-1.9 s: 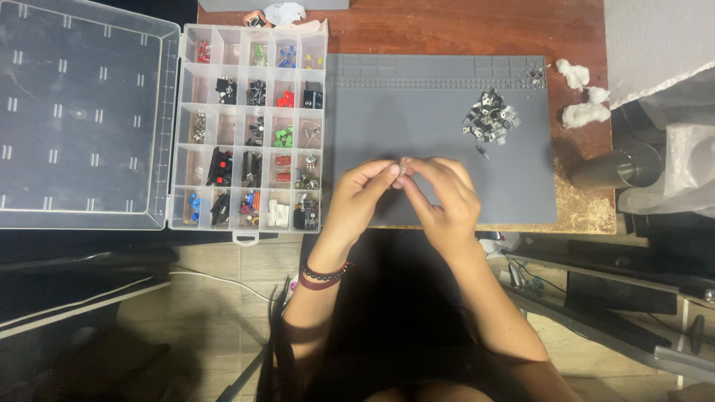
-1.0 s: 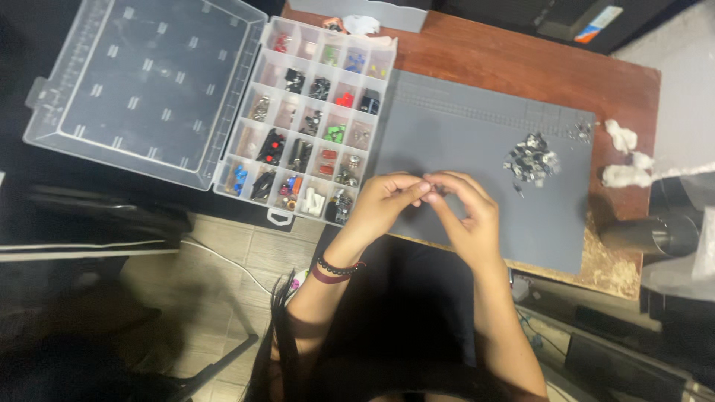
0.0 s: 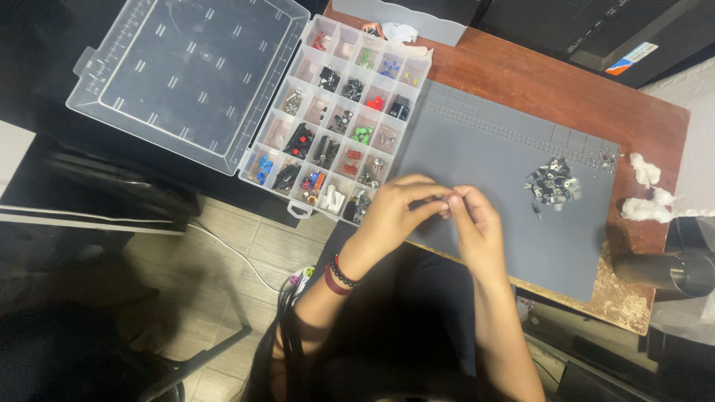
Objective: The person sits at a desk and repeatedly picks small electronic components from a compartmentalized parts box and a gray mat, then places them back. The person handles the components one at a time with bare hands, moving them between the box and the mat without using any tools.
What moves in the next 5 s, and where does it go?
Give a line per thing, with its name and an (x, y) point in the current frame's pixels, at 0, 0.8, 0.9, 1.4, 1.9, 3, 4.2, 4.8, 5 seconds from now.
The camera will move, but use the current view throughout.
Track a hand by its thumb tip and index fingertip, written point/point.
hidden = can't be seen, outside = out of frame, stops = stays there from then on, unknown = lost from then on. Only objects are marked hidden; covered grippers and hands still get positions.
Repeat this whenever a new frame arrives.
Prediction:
small metal electronic component: (446, 201) (425, 187) (421, 186) (392, 177) hidden hidden hidden hidden hidden
small dark electronic component: (536, 210) (536, 210) (536, 210) (536, 210) (536, 210) hidden hidden (543, 211) (500, 198)
left hand: (449, 205)/(454, 191) (427, 190)/(427, 187) (421, 187)/(423, 188) (390, 179)/(395, 181) (408, 225)/(413, 227) (443, 233)/(444, 232) (440, 231)/(439, 230) (439, 202)/(442, 192) (452, 196)/(461, 174)
right hand: (455, 194)/(443, 199) (428, 195)/(427, 184) (425, 193)/(422, 183) (400, 175)/(395, 171) (305, 124)/(296, 120) (531, 209)/(557, 201) (540, 212)/(551, 208) (549, 209)/(556, 212) (507, 197)/(505, 200)

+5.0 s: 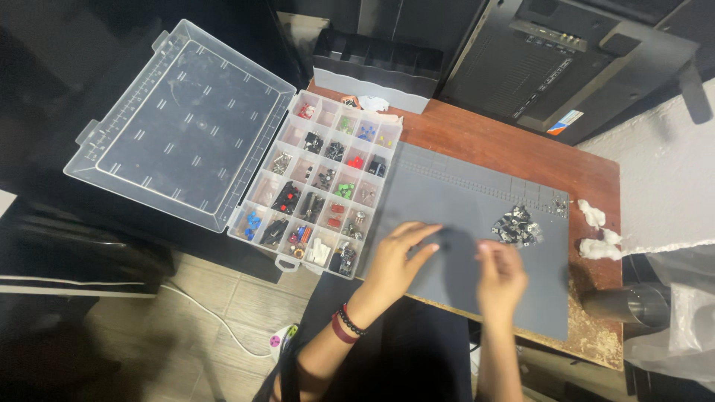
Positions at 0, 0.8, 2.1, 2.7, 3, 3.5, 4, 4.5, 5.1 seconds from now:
small dark electronic component: (478, 245) (447, 232) (437, 246) (428, 228) (431, 223) (432, 226) (428, 223) (423, 229) (437, 239)
left hand: (436, 244)/(442, 224) (443, 238)/(448, 230) (437, 246)/(434, 243) (421, 222)/(426, 223) (421, 220)/(424, 216) (427, 224)/(435, 223) (425, 228)/(432, 226) (420, 225)/(428, 228) (437, 237)/(442, 236)
right hand: (485, 243)/(483, 246) (449, 231)/(438, 238) (430, 250)/(436, 245) (430, 231)/(433, 228) (429, 223)/(433, 203) (427, 229)/(429, 220) (431, 227)/(428, 219) (423, 238)/(419, 223) (436, 243)/(434, 235)

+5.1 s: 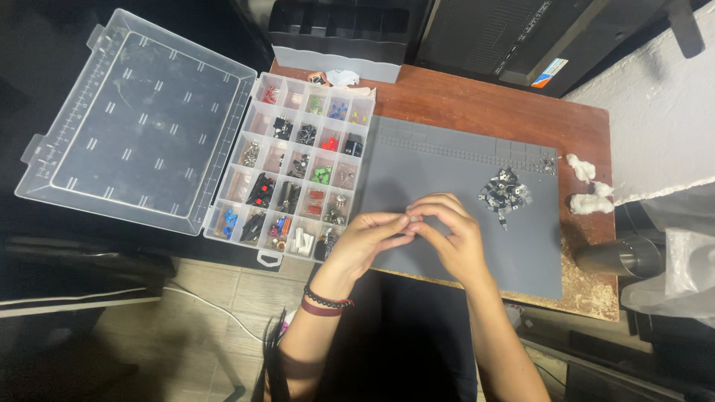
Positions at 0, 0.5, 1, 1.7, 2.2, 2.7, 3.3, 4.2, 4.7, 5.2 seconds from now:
small dark electronic component: (409, 219) (422, 210) (421, 213) (373, 200) (259, 201) hidden hidden hidden hidden hidden
small black transistor with legs: (503, 222) (503, 222) (503, 222) (503, 222) (503, 222) (503, 222) (486, 219) (459, 214) (420, 215) (418, 217)
left hand: (411, 216)/(419, 213) (424, 221)/(417, 197) (421, 223)/(423, 210) (352, 208)/(363, 197) (382, 232)/(385, 234) (383, 234)/(387, 236) (408, 228)/(416, 224) (421, 221)/(426, 209) (416, 216)/(417, 210) (412, 216)/(416, 212)
right hand: (410, 223)/(407, 215) (426, 204)/(422, 211) (419, 214)/(414, 215) (377, 202)/(375, 200) (263, 203)/(262, 199) (258, 172)/(254, 163) (508, 219)/(524, 210) (463, 219)/(465, 213) (420, 219)/(426, 214) (427, 213)/(423, 212)

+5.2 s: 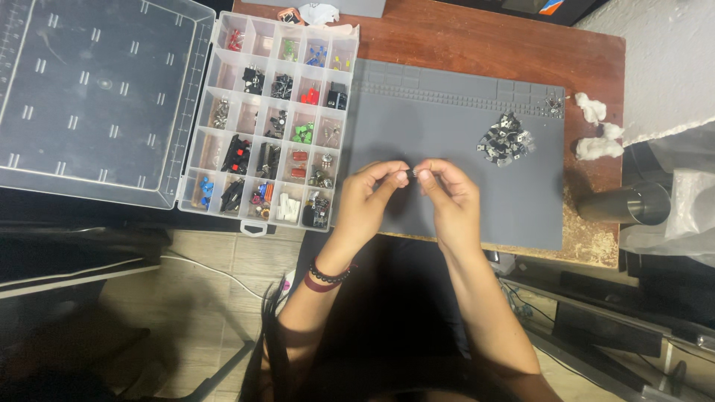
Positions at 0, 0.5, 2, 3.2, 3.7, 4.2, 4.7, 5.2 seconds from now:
small black transistor with legs: (411, 173) (408, 184) (400, 180) (392, 180) (382, 176) (237, 113) hidden hidden
left hand: (404, 173)/(409, 167) (405, 183)/(416, 180) (399, 181)/(406, 182) (390, 177)/(400, 177) (374, 178)/(378, 176) (394, 196)/(399, 194) (395, 195)/(400, 199) (408, 193)/(413, 192)
right hand: (422, 168)/(417, 167) (415, 177)/(408, 180) (414, 172)/(413, 167) (410, 174)/(408, 177) (393, 169)/(398, 170) (259, 108)/(260, 102) (268, 95)/(263, 92) (537, 156)/(547, 151)

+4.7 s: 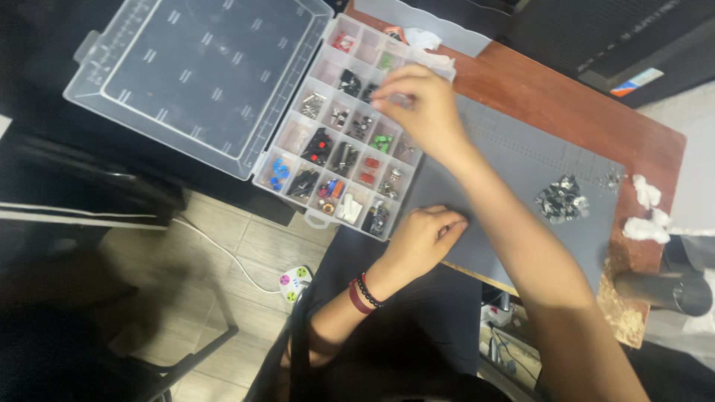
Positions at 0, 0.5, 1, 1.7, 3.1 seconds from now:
small silver-backed electronic component: hidden hidden (553, 217) (473, 215) (470, 207)
left hand: (462, 224)/(464, 229) (472, 225)/(476, 226) (481, 224)/(482, 225) (475, 214)/(479, 212) (468, 207)/(476, 205)
right hand: (373, 101)/(371, 97) (592, 222)/(604, 221) (551, 225)/(565, 216) (477, 221)/(497, 210) (482, 209)/(484, 198)

